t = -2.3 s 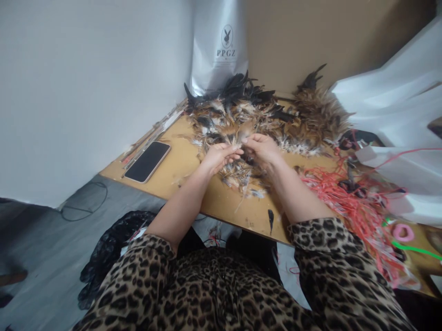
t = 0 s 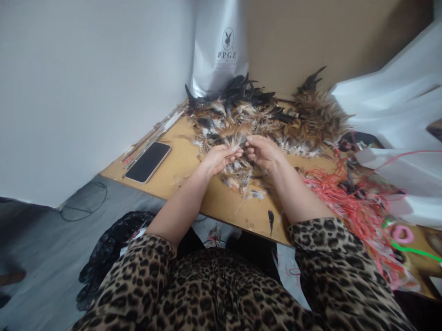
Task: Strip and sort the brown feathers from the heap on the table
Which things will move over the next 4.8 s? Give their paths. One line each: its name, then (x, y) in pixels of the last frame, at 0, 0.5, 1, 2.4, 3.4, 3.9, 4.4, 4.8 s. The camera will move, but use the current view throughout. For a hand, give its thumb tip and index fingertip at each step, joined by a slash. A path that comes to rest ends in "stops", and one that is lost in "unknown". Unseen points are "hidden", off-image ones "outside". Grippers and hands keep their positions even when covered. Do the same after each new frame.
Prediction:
bunch of brown feathers: (231, 137) (233, 137) (233, 137) (217, 126) (231, 136) (233, 136) (232, 137) (222, 129)
left hand: (238, 149)/(240, 150) (237, 149)/(237, 150) (240, 150)/(238, 151) (223, 137)/(224, 137) (237, 146)/(237, 148) (239, 147)/(237, 152) (240, 149)/(238, 154) (229, 139)/(230, 141)

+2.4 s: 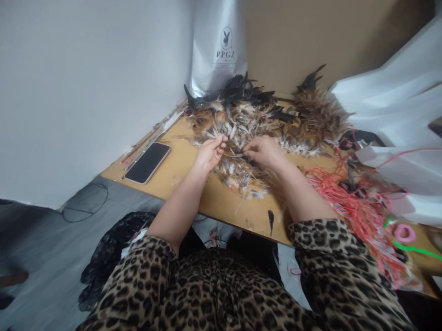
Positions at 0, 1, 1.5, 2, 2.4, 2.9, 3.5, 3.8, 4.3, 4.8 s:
bunch of brown feathers: (217, 126) (231, 136) (232, 136) (232, 137) (222, 129) (222, 128) (239, 135) (240, 136) (233, 132) (229, 129)
left hand: (223, 137)/(224, 137) (237, 146)/(237, 147) (239, 147)/(237, 151) (240, 149)/(238, 154) (228, 139)/(229, 141) (228, 139)/(229, 140) (241, 151)/(240, 153) (241, 151)/(240, 154) (236, 146)/(235, 149) (235, 143)/(235, 146)

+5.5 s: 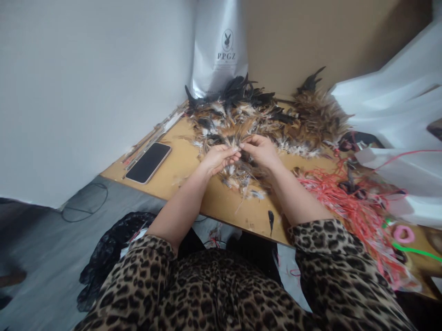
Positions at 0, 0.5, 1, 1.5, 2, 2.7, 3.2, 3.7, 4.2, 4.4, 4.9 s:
bunch of brown feathers: (233, 135) (224, 128) (226, 130) (232, 136) (228, 132) (228, 133) (231, 137) (220, 130) (221, 128) (227, 129) (231, 133)
left hand: (239, 149)/(238, 153) (232, 142)/(233, 145) (233, 144)/(234, 146) (239, 149)/(239, 152) (234, 145)/(234, 149) (234, 145)/(235, 148) (238, 149)/(238, 151) (230, 144)/(231, 145) (232, 141)/(231, 143) (236, 143)/(235, 145) (237, 146)/(238, 147)
right hand: (239, 145)/(242, 145) (249, 166)/(247, 166) (247, 148)/(250, 148) (239, 143)/(243, 146) (246, 162)/(245, 162) (251, 142)/(254, 144) (245, 137)/(251, 141) (268, 125)/(269, 132) (242, 140)/(246, 142) stops

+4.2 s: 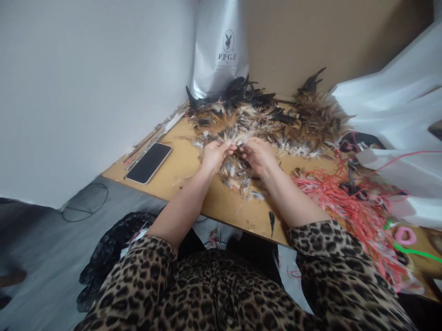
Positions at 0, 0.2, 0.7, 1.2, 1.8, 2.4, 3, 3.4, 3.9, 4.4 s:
bunch of brown feathers: (222, 129) (228, 130) (232, 133) (232, 137) (235, 134) (232, 136) (238, 132) (243, 138) (248, 137) (251, 135)
left hand: (232, 141)/(232, 143) (236, 143)/(236, 145) (238, 147)/(239, 148) (239, 148)/(239, 150) (239, 147)/(239, 149) (239, 148)/(239, 152) (244, 150)/(244, 156) (246, 153)/(242, 159) stops
right hand: (243, 141)/(247, 143) (242, 142)/(246, 144) (243, 144)/(246, 144) (243, 142)/(245, 142) (244, 142)/(244, 144) (241, 143)/(243, 143) (242, 144)/(244, 148) (241, 151)/(244, 155) (243, 148)/(245, 151) (245, 146)/(246, 148)

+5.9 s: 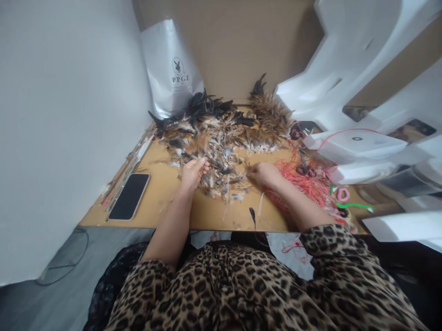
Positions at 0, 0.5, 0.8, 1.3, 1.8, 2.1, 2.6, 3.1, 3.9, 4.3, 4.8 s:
bunch of brown feathers: (200, 147) (203, 149) (206, 150) (207, 151) (208, 151) (208, 153) (209, 151) (207, 151) (208, 152) (213, 155) (205, 152)
pale plastic tie strip: (261, 199) (246, 151) (227, 156) (230, 161) (251, 164) (265, 165) hidden hidden hidden hidden hidden
red plastic tie strip: hidden hidden hidden hidden hidden hidden hidden hidden (233, 156) (222, 160) (218, 158)
left hand: (205, 160)/(207, 160) (208, 162)/(210, 163) (210, 164)/(213, 166) (212, 165)/(214, 167) (212, 165)/(214, 167) (214, 167)/(216, 170) (213, 166)/(215, 167) (212, 165)/(214, 166) (211, 166)/(214, 166) (215, 167)/(219, 165) (208, 163)/(210, 162)
right hand: (249, 174)/(253, 176) (249, 147)/(250, 149) (230, 154)/(230, 154) (233, 152)/(233, 152) (273, 145)/(275, 147) (280, 160)/(281, 160) (290, 158)/(291, 159) (278, 157)/(279, 157) (234, 150)/(236, 152) (224, 155)/(225, 158) (224, 156)/(225, 158)

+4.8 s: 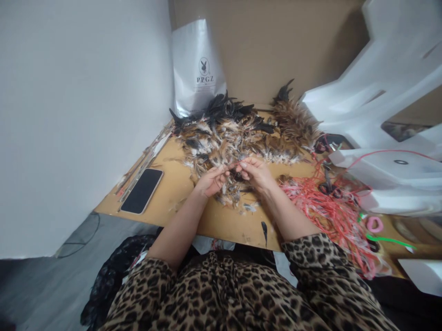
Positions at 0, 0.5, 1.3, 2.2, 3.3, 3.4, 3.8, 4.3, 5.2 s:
bunch of brown feathers: (222, 156) (218, 152) (217, 153) (220, 155) (213, 150) (214, 150) (215, 150) (214, 148) (232, 163)
red plastic tie strip: (235, 165) (236, 164) (237, 165) (234, 172) (304, 176) hidden hidden hidden hidden
left hand: (224, 168)/(226, 167) (222, 166)/(225, 166) (221, 166)/(223, 166) (223, 168)/(226, 167) (219, 165)/(221, 164) (219, 165)/(221, 165) (220, 165)/(222, 165) (219, 164)/(222, 164) (234, 174)/(232, 180)
right hand: (242, 164)/(242, 166) (242, 166)/(243, 167) (244, 167)/(244, 167) (238, 174)/(239, 175) (308, 172)/(310, 174) (306, 171)/(309, 165) (233, 179)/(231, 176) (243, 167)/(243, 170) (237, 172)/(236, 173)

